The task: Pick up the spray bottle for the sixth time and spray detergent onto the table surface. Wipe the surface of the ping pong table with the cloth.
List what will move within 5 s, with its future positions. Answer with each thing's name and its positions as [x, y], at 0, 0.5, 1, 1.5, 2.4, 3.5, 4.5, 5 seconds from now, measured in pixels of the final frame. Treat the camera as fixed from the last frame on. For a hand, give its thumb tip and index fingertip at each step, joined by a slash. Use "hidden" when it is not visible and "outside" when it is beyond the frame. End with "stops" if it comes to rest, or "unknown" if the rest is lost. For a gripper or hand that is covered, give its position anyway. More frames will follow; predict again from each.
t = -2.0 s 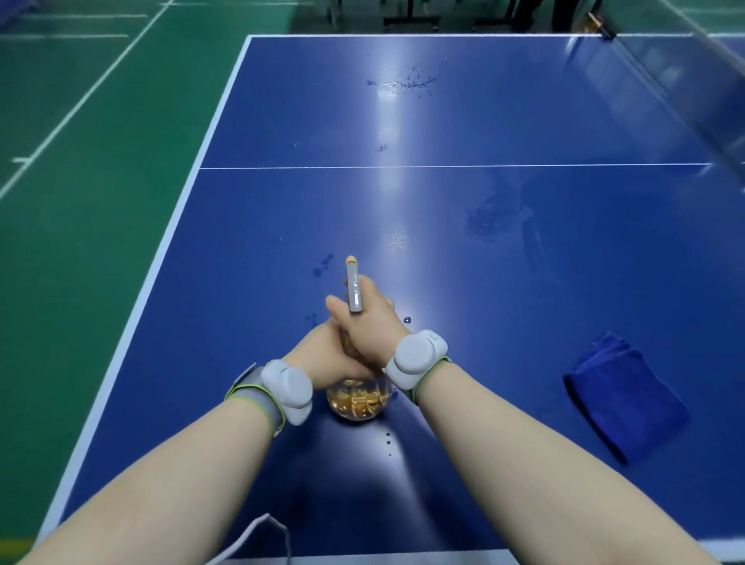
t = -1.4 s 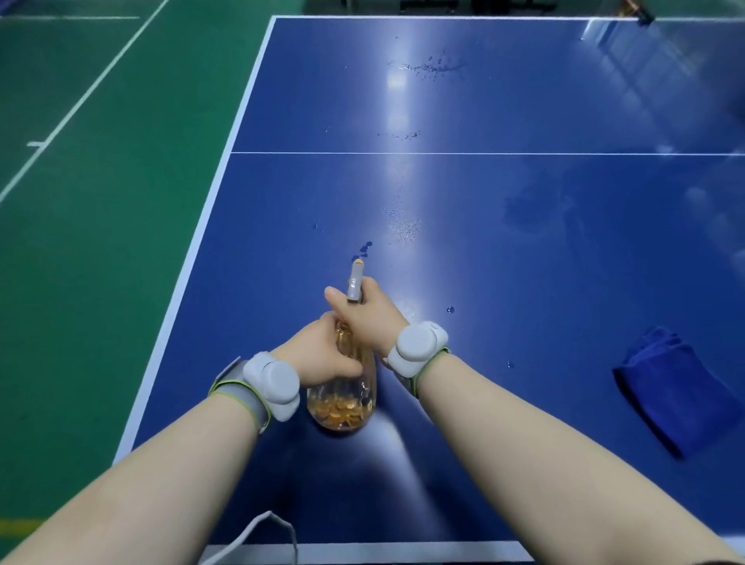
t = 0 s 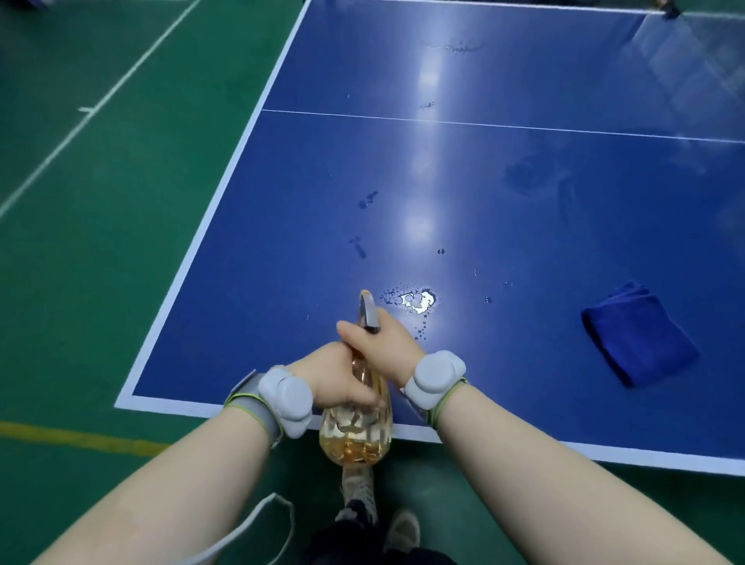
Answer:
clear amber spray bottle: [359, 402] [285, 293] [247, 234] [255, 226] stops
folded blue cloth: [639, 335] [639, 335] [639, 335] [639, 335] [639, 328] [495, 298] [460, 273] [608, 255]
left hand: [381, 400]/[378, 378] [304, 296]/[285, 278] [255, 243]/[239, 214] [279, 244]/[220, 216] [495, 291]/[476, 272] [431, 285]/[443, 258] [423, 237]/[425, 228] [425, 231]/[430, 222]
right hand: [337, 327]/[355, 332] [301, 277]/[314, 269] [315, 248]/[321, 252] [347, 249]/[349, 255] [608, 305]/[636, 297] [466, 298]/[476, 266] [430, 288]/[428, 252] [573, 244]/[598, 228]

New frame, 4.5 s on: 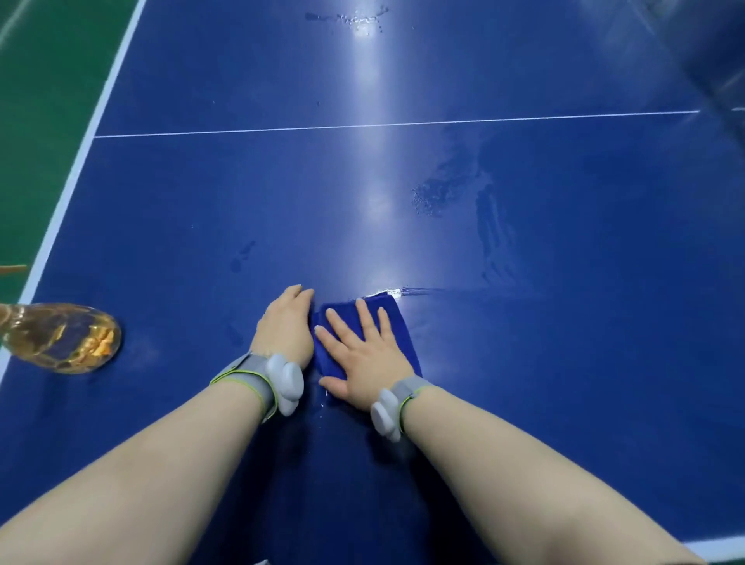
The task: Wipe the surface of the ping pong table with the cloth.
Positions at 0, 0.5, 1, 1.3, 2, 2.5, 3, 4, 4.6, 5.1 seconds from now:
folded blue cloth: [365, 341] [539, 284] [408, 269] [373, 277] [446, 209] [410, 199] [449, 174] [398, 160] [477, 131] [325, 163]
left hand: [305, 315]/[311, 294] [310, 300]/[321, 279] [300, 289]/[319, 267] [303, 269]/[312, 260] [304, 252]/[318, 235] [324, 227]/[308, 210] [334, 222]/[309, 198] [338, 224]/[311, 198] stops
right hand: [324, 376]/[320, 324] [496, 281]/[524, 254] [366, 285]/[377, 240] [342, 303]/[337, 259] [408, 217]/[428, 184] [378, 217]/[381, 181] [415, 184]/[432, 153] [372, 181]/[372, 152] [448, 139]/[460, 117] [304, 187]/[292, 162]

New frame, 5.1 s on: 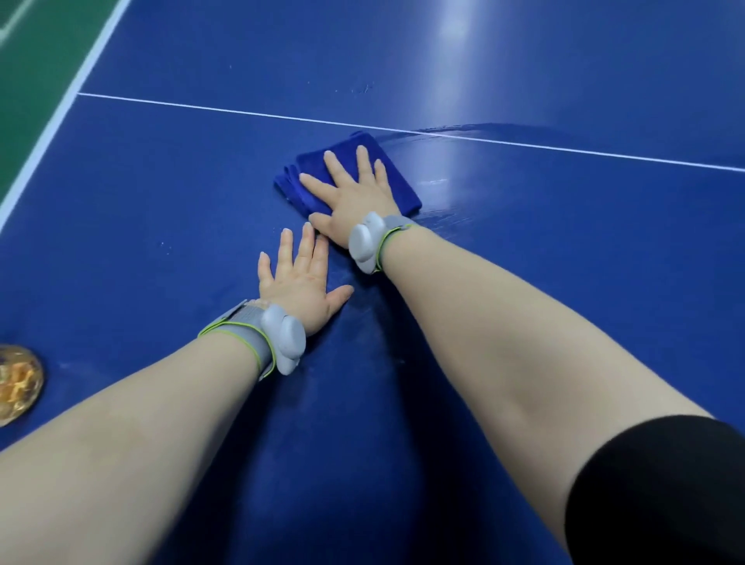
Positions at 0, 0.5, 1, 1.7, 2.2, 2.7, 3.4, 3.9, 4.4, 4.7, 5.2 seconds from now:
folded blue cloth: [348, 185] [454, 150] [288, 179] [277, 254] [408, 284] [251, 346] [355, 410] [235, 476] [362, 523] [183, 542] outside
left hand: [350, 281]/[320, 228] [349, 292]/[314, 225] [272, 323]/[234, 242] [218, 391]/[209, 285] [217, 388]/[199, 288] [140, 478]/[152, 367] [133, 533]/[153, 402] [131, 533]/[152, 399] [137, 524]/[134, 412] [128, 517]/[134, 430] [122, 555]/[124, 478]
right hand: [314, 214]/[306, 173] [410, 154]/[433, 121] [257, 209]/[252, 167] [232, 284]/[235, 234] [364, 288]/[383, 244] [197, 364]/[216, 309] [299, 397]/[338, 354] [186, 493]/[206, 431] [308, 496]/[351, 451] outside/[136, 499] outside

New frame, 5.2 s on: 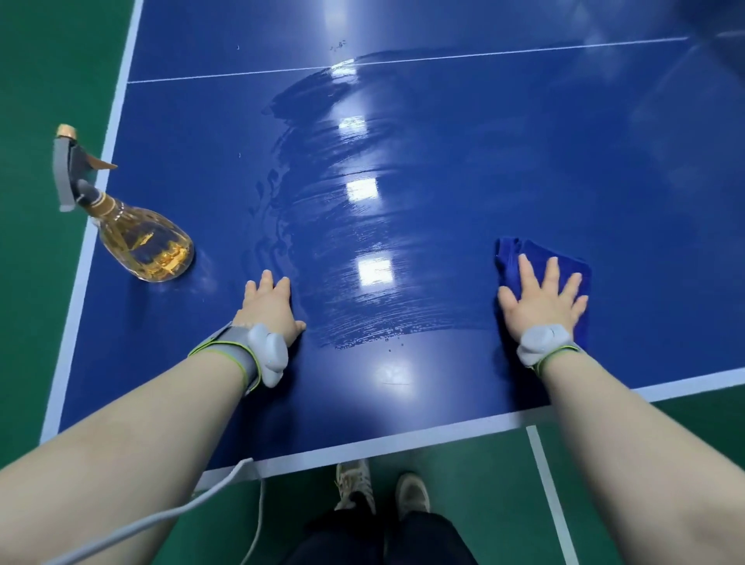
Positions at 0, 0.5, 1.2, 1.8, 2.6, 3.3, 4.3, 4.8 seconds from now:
folded blue cloth: [542, 289] [389, 344] [540, 336] [624, 335] [407, 391] [250, 411] [212, 389] [339, 311]
left hand: [301, 319]/[282, 281] [341, 374]/[319, 318] [392, 410]/[369, 341] [370, 422]/[351, 360] [295, 437]/[305, 358] [121, 446]/[132, 364] [107, 451]/[133, 364] [73, 414]/[128, 358]
right hand: [503, 289]/[525, 258] [355, 383]/[342, 336] [497, 345]/[508, 299] [581, 336]/[595, 298] [373, 419]/[373, 365] [204, 447]/[215, 385] [172, 430]/[171, 370] [301, 321]/[318, 278]

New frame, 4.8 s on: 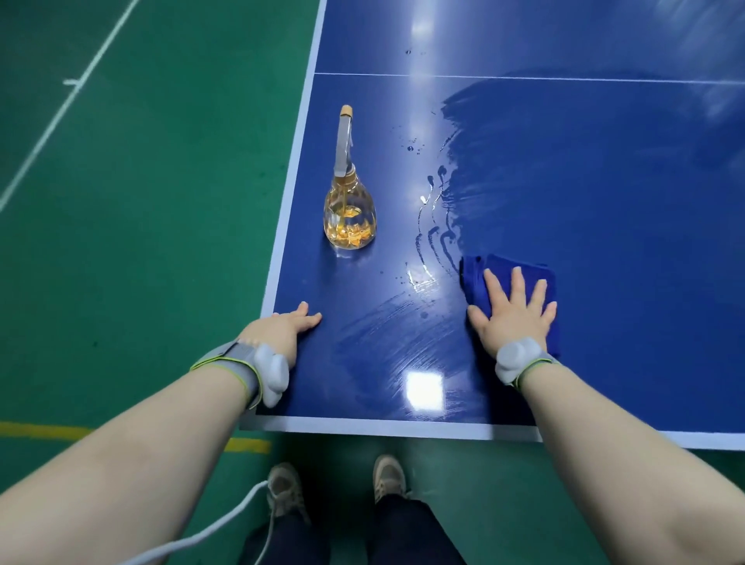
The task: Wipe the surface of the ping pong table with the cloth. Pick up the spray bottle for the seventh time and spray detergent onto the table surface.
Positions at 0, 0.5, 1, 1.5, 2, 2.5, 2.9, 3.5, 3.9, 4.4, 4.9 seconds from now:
folded blue cloth: [510, 304] [368, 326] [446, 338] [304, 319] [407, 356] [297, 366] [416, 377] [307, 366] [461, 336] [309, 290] [329, 294]
left hand: [287, 348]/[322, 311] [269, 324]/[310, 306] [240, 303]/[271, 287] [237, 328]/[263, 282] [224, 334]/[270, 300] [222, 333]/[265, 299] [220, 329]/[267, 301] [231, 327]/[271, 299] [240, 293]/[271, 296] [279, 237]/[299, 208] [344, 192]/[351, 150]
right hand: [470, 308]/[490, 271] [329, 343]/[342, 299] [409, 333]/[439, 303] [263, 338]/[275, 294] [369, 343]/[401, 315] [248, 395]/[275, 356] [379, 371]/[407, 336] [274, 412]/[280, 372] [422, 325]/[456, 301] [263, 296]/[293, 264] [291, 301]/[315, 265]

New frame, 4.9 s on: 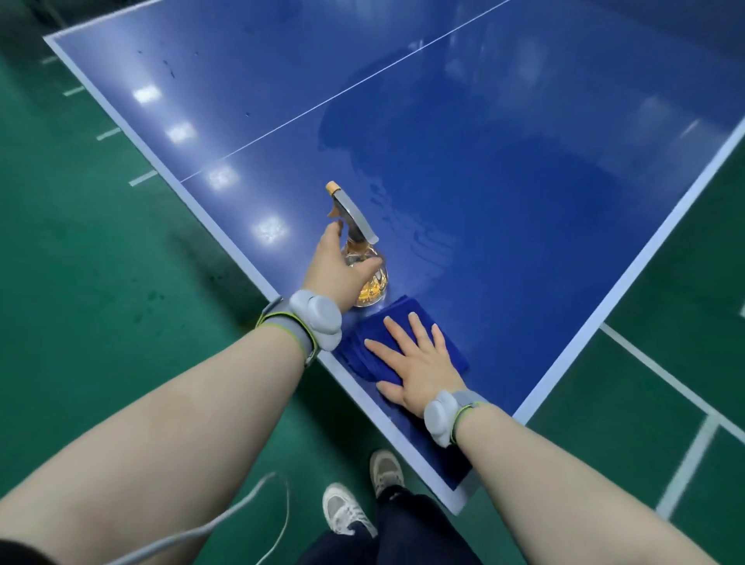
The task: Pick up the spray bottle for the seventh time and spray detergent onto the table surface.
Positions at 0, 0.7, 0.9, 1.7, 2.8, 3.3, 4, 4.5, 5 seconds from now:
clear amber spray bottle: [363, 263] [300, 305] [282, 322] [230, 357] [193, 300] [200, 293] [208, 267] [204, 260] [200, 253]
folded blue cloth: [403, 346] [432, 309] [432, 305] [434, 284] [322, 297] [375, 315] [433, 254] [342, 234] [341, 221]
left hand: [376, 254]/[343, 218] [316, 228]/[313, 237] [296, 248]/[301, 232] [252, 273]/[239, 289] [228, 246]/[231, 241] [230, 242]/[240, 228] [241, 210]/[246, 211] [234, 201]/[241, 203] [229, 196]/[235, 190]
right hand: [379, 380]/[368, 335] [403, 328]/[402, 288] [402, 322]/[402, 284] [402, 295]/[407, 260] [289, 312]/[302, 277] [338, 305]/[372, 280] [399, 250]/[427, 231] [309, 248]/[319, 215] [314, 239]/[318, 207]

